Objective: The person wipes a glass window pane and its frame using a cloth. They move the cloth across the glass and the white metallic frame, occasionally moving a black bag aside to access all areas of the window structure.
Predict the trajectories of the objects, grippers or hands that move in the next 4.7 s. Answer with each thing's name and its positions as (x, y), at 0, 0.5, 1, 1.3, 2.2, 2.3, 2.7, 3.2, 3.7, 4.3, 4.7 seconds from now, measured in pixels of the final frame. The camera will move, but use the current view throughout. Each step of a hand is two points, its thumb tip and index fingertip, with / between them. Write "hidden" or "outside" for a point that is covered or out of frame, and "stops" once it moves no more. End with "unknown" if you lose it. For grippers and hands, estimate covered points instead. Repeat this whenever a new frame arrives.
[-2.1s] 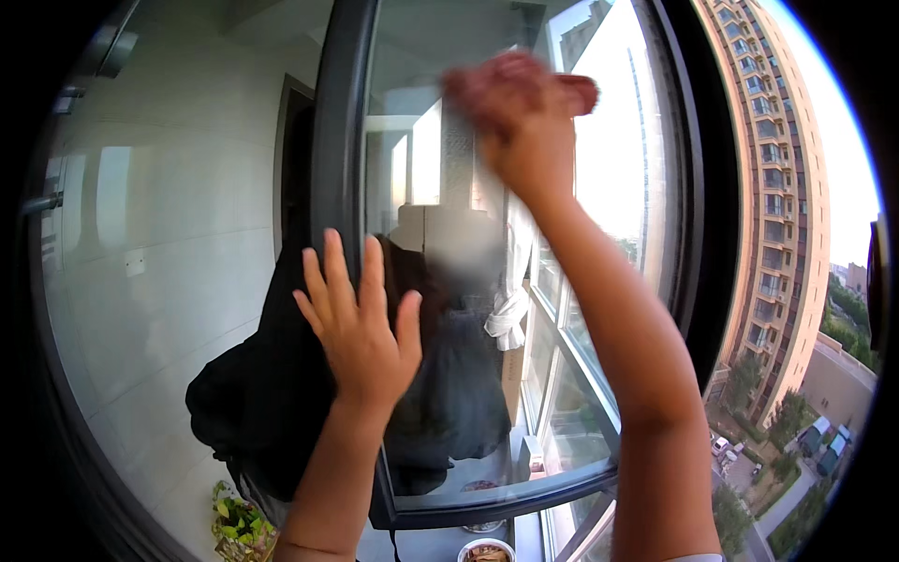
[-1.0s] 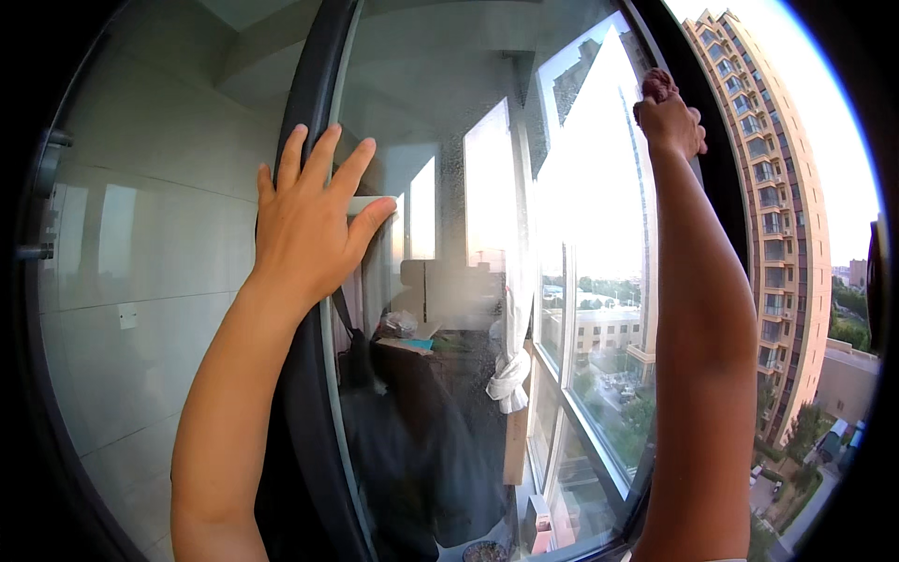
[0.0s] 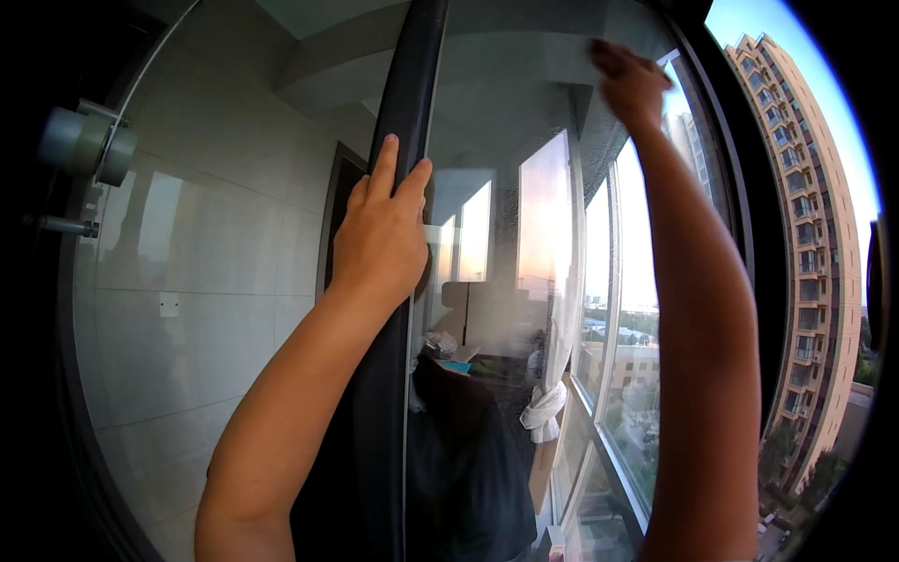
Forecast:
pink cleaning cloth: (615, 62) (602, 94) (456, 245) (649, 231) (491, 154) (419, 183) (367, 274) (361, 409) (464, 289) (641, 299) (443, 555)
dark-framed glass window sash: (562, 288) (565, 296) (562, 340) (554, 367) (553, 379) (551, 380) (542, 373) (565, 354) (566, 335) (578, 344) (546, 413)
left hand: (412, 199)/(422, 166) (412, 201)/(422, 170) (394, 255)/(394, 202) (408, 270)/(379, 212) (415, 349)/(353, 294) (413, 371)/(350, 314) (407, 458)/(357, 415) (415, 459)/(371, 412) (397, 454)/(349, 411) (399, 437)/(371, 385) (401, 421)/(379, 374)
right hand: (609, 76)/(601, 55) (610, 127)/(603, 99) (458, 314)/(418, 293) (652, 276)/(654, 248) (469, 187)/(473, 137) (409, 219)/(396, 181) (387, 297)/(354, 265) (388, 452)/(365, 416) (458, 334)/(453, 299) (615, 338)/(627, 303) outside

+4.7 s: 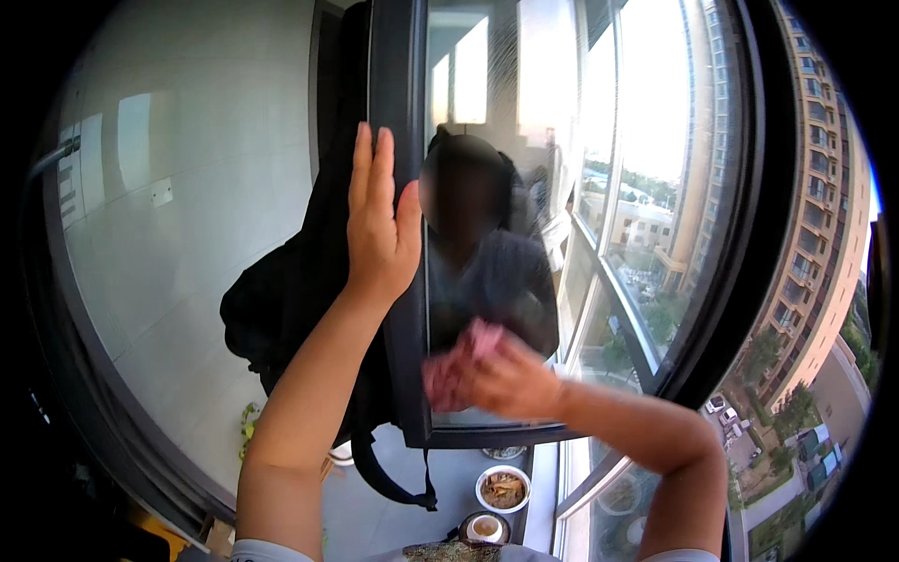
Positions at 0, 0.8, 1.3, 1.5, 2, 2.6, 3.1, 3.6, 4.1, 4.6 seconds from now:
pink cleaning cloth: (461, 365) (469, 368) (539, 415) (648, 326) (671, 369) (676, 373) (712, 306) (641, 419) (653, 425) (653, 424)
dark-framed glass window sash: (569, 169) (554, 206) (570, 213) (568, 213) (573, 203) (573, 206) (571, 219) (560, 231) (551, 229) (544, 230)
left hand: (413, 183)/(388, 129) (418, 292)/(371, 232) (526, 392)/(523, 342) (538, 395)/(542, 346) (572, 418)/(580, 373) (575, 418)/(584, 376) (571, 420)/(581, 381) (544, 459)/(561, 419) (533, 475)/(547, 437) (522, 486)/(538, 451)
right hand: (482, 390)/(459, 375) (474, 396)/(466, 381) (523, 424)/(529, 410) (626, 338)/(650, 313) (658, 374)/(673, 358) (662, 377)/(672, 362) (694, 319)/(704, 299) (633, 429)/(642, 419) (642, 429)/(652, 425) (633, 431)/(650, 416)

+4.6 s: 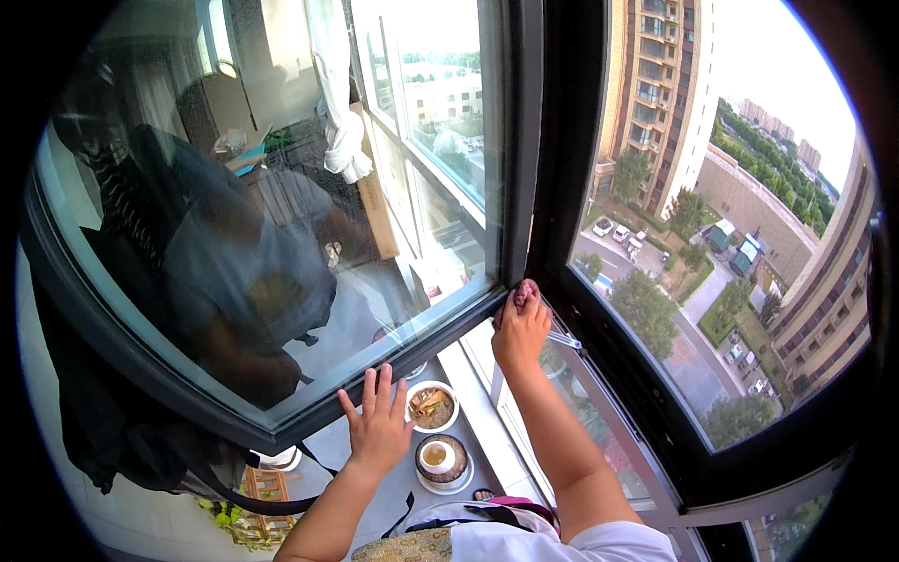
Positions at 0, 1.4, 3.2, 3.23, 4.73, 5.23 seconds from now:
pink cleaning cloth: (523, 296) (461, 345) (383, 391) (396, 383) (520, 131) (528, 190)
dark-framed glass window sash: (288, 148) (282, 198) (285, 188) (288, 182) (294, 137) (284, 124)
left hand: (411, 426)/(402, 385) (346, 453)/(331, 436) (368, 448)/(330, 414) (369, 445)/(334, 410) (424, 387)/(423, 340) (434, 388)/(427, 340)
right hand: (503, 312)/(515, 289) (456, 366)/(455, 335) (385, 423)/(368, 414) (392, 407)/(380, 393) (491, 167)/(506, 116) (508, 205)/(518, 165)

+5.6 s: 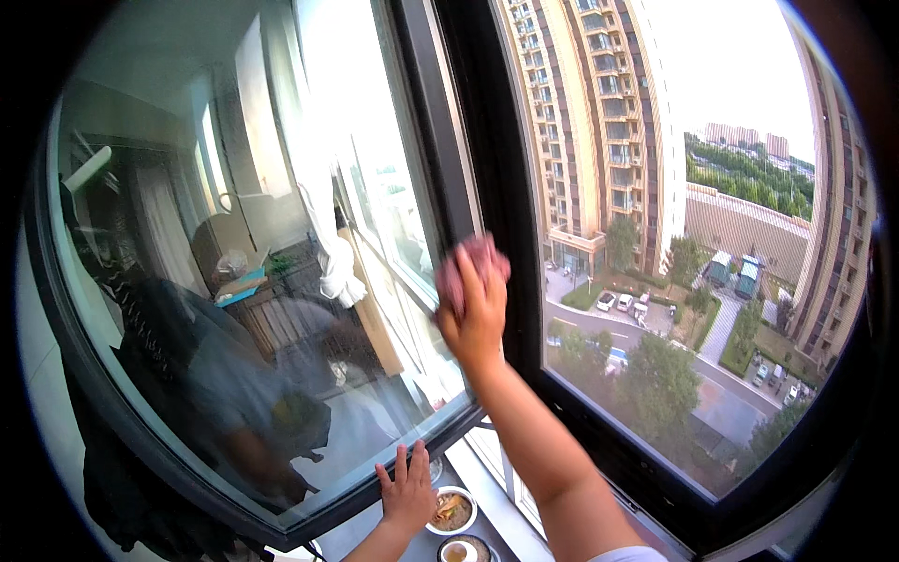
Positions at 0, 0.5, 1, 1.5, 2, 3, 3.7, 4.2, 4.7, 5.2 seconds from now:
pink cleaning cloth: (472, 270) (445, 138) (452, 64) (461, 23) (484, 151) (464, 21) (481, 149) (499, 298) (497, 251) (509, 280)
dark-framed glass window sash: (260, 246) (252, 208) (249, 203) (244, 216) (256, 226) (256, 208) (265, 218) (280, 224) (289, 239) (291, 240)
left hand: (433, 495)/(419, 455) (430, 477)/(422, 446) (428, 478)/(424, 449) (435, 486)/(427, 455) (470, 455)/(463, 415) (492, 304)/(492, 264) (485, 308)/(484, 264) (466, 268)/(471, 221) (462, 253)/(468, 210) (453, 270)/(470, 240)
right hand: (446, 304)/(456, 255) (423, 162)/(417, 122) (457, 53)/(452, 41) (443, 20)/(437, 8) (468, 155)/(466, 142) (431, 24)/(431, 11) (457, 149)/(460, 139) (481, 291)/(485, 285) (468, 248)/(471, 222) (480, 275)/(482, 255)

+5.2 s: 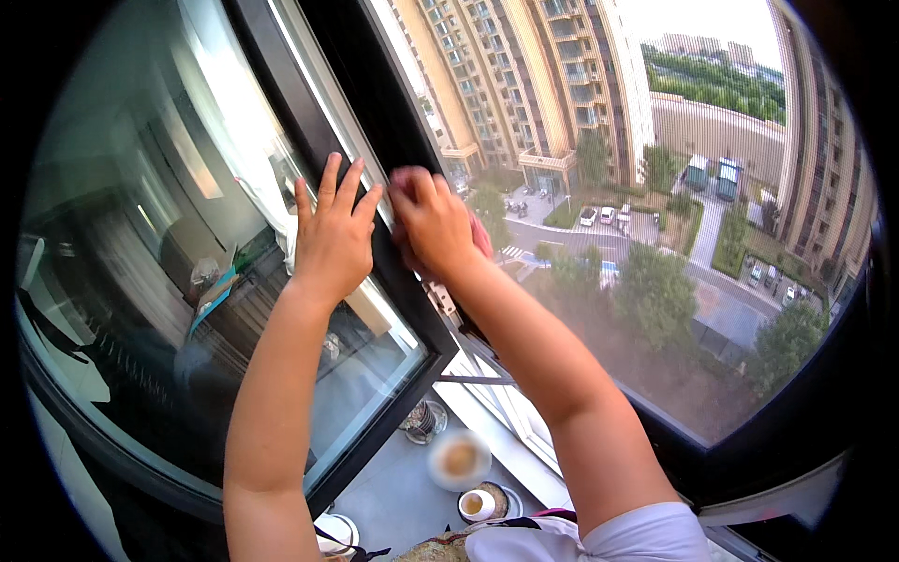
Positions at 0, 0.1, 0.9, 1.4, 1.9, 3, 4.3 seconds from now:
pink cleaning cloth: (435, 218) (422, 202) (482, 326) (432, 288) (461, 314) (365, 264) (236, 110)
dark-framed glass window sash: (197, 246) (193, 248) (205, 254) (200, 259) (206, 252) (182, 283) (154, 261)
left hand: (364, 223)/(374, 187) (370, 237)/(381, 200) (393, 377)/(396, 352) (393, 399)/(393, 377) (409, 413)/(409, 394) (370, 432)/(366, 418) (265, 447)/(241, 426)
right hand: (402, 220)/(400, 199) (391, 198)/(387, 175) (460, 311)/(459, 296) (414, 309)/(408, 270) (439, 319)/(444, 290) (342, 305)/(343, 263) (202, 139)/(195, 109)

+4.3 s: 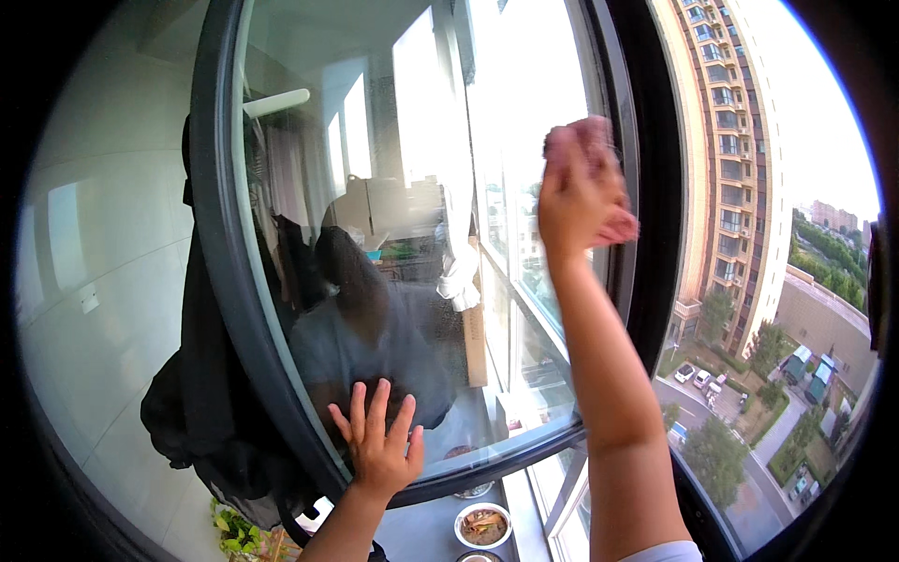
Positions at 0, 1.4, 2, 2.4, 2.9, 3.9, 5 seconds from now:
pink cleaning cloth: (590, 171) (543, 76) (598, 115) outside (377, 100) (223, 6) (221, 45)
dark-framed glass window sash: (414, 218) (415, 207) (419, 200) (411, 180) (397, 186) (322, 173) (335, 176)
left hand: (415, 430)/(410, 402) (427, 418)/(423, 386) (473, 379)/(467, 340) (486, 381)/(479, 333) (403, 315)/(382, 249) (255, 244)/(194, 196) (257, 253)/(197, 214)
right hand: (546, 167)/(556, 142) (509, 97)/(504, 74) (582, 130)/(584, 107) outside (407, 119)/(377, 117) (195, 25)/(205, 10) (181, 87)/(188, 72)

